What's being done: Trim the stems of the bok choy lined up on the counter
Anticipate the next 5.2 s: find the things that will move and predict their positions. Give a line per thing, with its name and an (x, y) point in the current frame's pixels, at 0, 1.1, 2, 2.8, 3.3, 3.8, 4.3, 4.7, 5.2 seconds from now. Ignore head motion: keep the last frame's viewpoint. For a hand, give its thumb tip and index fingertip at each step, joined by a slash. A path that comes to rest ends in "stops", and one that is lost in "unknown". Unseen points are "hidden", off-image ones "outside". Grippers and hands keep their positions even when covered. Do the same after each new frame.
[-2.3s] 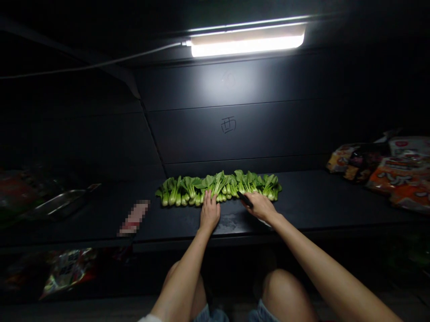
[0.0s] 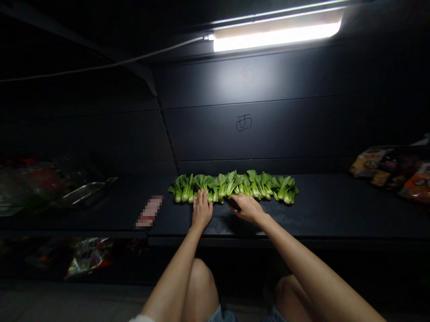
black-handled knife: (233, 204) (215, 202) (200, 204) (213, 203) (224, 202) (235, 204) (246, 203) (255, 203) (258, 201)
left hand: (210, 202)/(207, 190) (189, 200)/(185, 192) (183, 201)/(179, 192) (185, 200)/(182, 191) (185, 200)/(183, 191) (188, 199)/(185, 190) (214, 200)/(215, 188) (225, 203)/(229, 193) (225, 203)/(227, 193)
right hand: (230, 206)/(231, 202) (212, 203)/(215, 202) (195, 206)/(200, 203) (210, 204)/(213, 203) (222, 203)/(224, 202) (234, 205)/(236, 203) (246, 204)/(246, 202) (256, 205)/(255, 202) (258, 204)/(257, 199)

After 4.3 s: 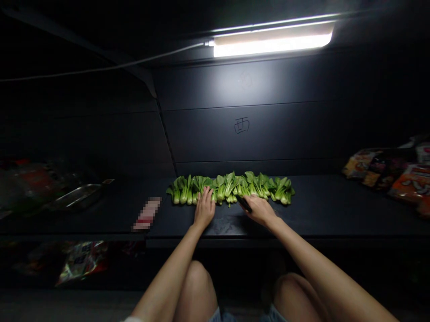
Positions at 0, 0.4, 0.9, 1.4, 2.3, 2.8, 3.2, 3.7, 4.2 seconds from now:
black-handled knife: (245, 204) (253, 204) (256, 202) (258, 204) (259, 204) (269, 204) (275, 202) (280, 203) (290, 204)
left hand: (213, 201)/(214, 189) (224, 204)/(227, 195) (224, 204)/(226, 194) (229, 192)/(229, 189) (229, 196)/(227, 186) (236, 202)/(234, 192) stops
right hand: (244, 205)/(245, 203) (254, 206)/(253, 203) (256, 204)/(255, 200) (258, 207)/(255, 200) (259, 206)/(258, 201) (267, 205)/(266, 201) (272, 203)/(271, 199) (277, 203)/(275, 199) (286, 204)/(284, 199)

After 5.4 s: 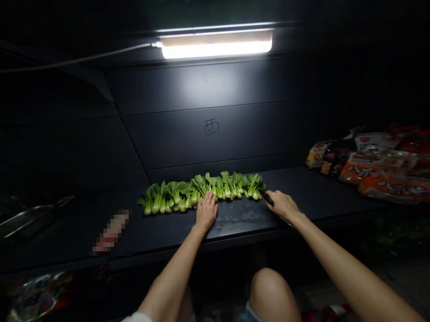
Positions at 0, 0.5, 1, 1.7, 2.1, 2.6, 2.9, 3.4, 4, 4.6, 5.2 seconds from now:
black-handled knife: (268, 199) (272, 198) (274, 200) (256, 197) (254, 198) (251, 200) (247, 201) (241, 201) (239, 202) (227, 202) (224, 202)
left hand: (216, 204)/(217, 194) (229, 205)/(229, 194) (228, 205)/(227, 194) (215, 205)/(214, 195) stops
right hand: (264, 198)/(266, 197) (268, 199)/(271, 199) (271, 200)/(272, 200) (252, 197)/(252, 196) (249, 199)/(249, 195) (247, 200)/(247, 197) (244, 202)/(244, 199) (237, 201)/(238, 198) (237, 204)/(236, 199) (224, 203)/(225, 200) (222, 204)/(222, 201)

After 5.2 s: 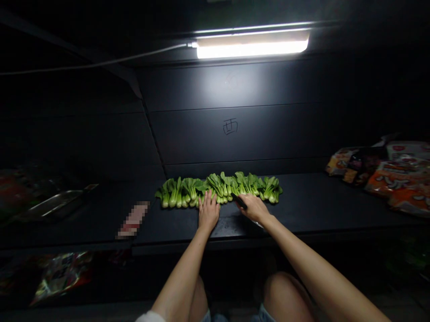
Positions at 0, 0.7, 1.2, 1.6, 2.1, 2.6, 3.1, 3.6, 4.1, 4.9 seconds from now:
black-handled knife: (241, 202) (234, 202) (229, 204) (228, 204) (222, 205) (213, 205) (210, 206) (204, 206) (198, 206) (191, 209)
left hand: (217, 204)/(217, 194) (206, 205)/(206, 194) (203, 206)/(202, 195) (201, 204)/(195, 193) (198, 204)/(194, 193) (183, 205)/(179, 197) (181, 205)/(175, 196) (175, 205)/(169, 198) (172, 204)/(170, 198) (170, 207)/(166, 198)
right hand: (238, 204)/(238, 201) (232, 203)/(232, 201) (227, 206)/(227, 202) (226, 206)/(227, 204) (220, 206)/(221, 204) (212, 206)/(215, 205) (208, 207)/(211, 205) (201, 207)/(205, 206) (194, 208)/(199, 206) (191, 212)/(194, 209)

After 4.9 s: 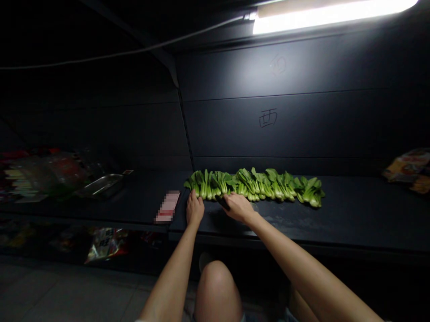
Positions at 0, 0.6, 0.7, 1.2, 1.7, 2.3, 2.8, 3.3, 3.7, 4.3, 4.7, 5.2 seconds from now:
black-handled knife: (223, 202) (218, 202) (218, 202) (232, 200) (240, 199) (245, 199) (245, 200) stops
left hand: (199, 197)/(195, 189) (198, 198)/(195, 188) (198, 198)/(195, 188) (200, 197)/(196, 188) (206, 196)/(204, 186) (210, 189)/(211, 185) (209, 184)/(210, 182) (221, 188)/(216, 182) (213, 184)/(213, 187) (213, 188)/(216, 184) (218, 195)/(215, 184) (218, 196)/(215, 184)
right hand: (223, 205)/(225, 203) (216, 203)/(220, 200) (215, 204)/(219, 201) (232, 202)/(234, 200) (240, 201)/(241, 199) (244, 201)/(244, 198) (244, 201)/(244, 199) (243, 202)/(243, 199) (243, 202)/(244, 200) (242, 203)/(243, 200) (244, 202)/(245, 201) (240, 203)/(241, 201)

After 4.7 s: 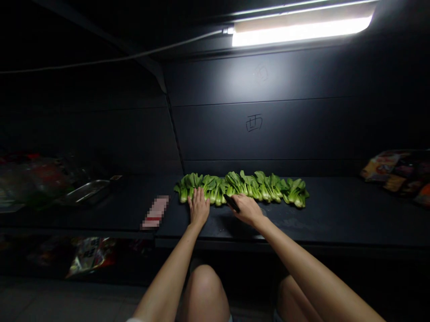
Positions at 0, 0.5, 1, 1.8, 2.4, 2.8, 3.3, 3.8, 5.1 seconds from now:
black-handled knife: (232, 204) (229, 205) (240, 205) (252, 202) (256, 202) stops
green bok choy head: (235, 183) (235, 183) (235, 183) (235, 183) (231, 181) (231, 180) (221, 182) (213, 181) (214, 183)
left hand: (207, 199)/(204, 188) (208, 200)/(204, 188) (215, 200)/(213, 189) (233, 199)/(228, 188) (230, 192)/(224, 187) (237, 190)/(243, 183) (215, 193)/(221, 184) (212, 188)/(212, 184) (227, 190)/(224, 192)
right hand: (232, 205)/(233, 204) (227, 206)/(229, 204) (238, 207)/(239, 205) (249, 203)/(248, 199) (251, 202)/(250, 198) stops

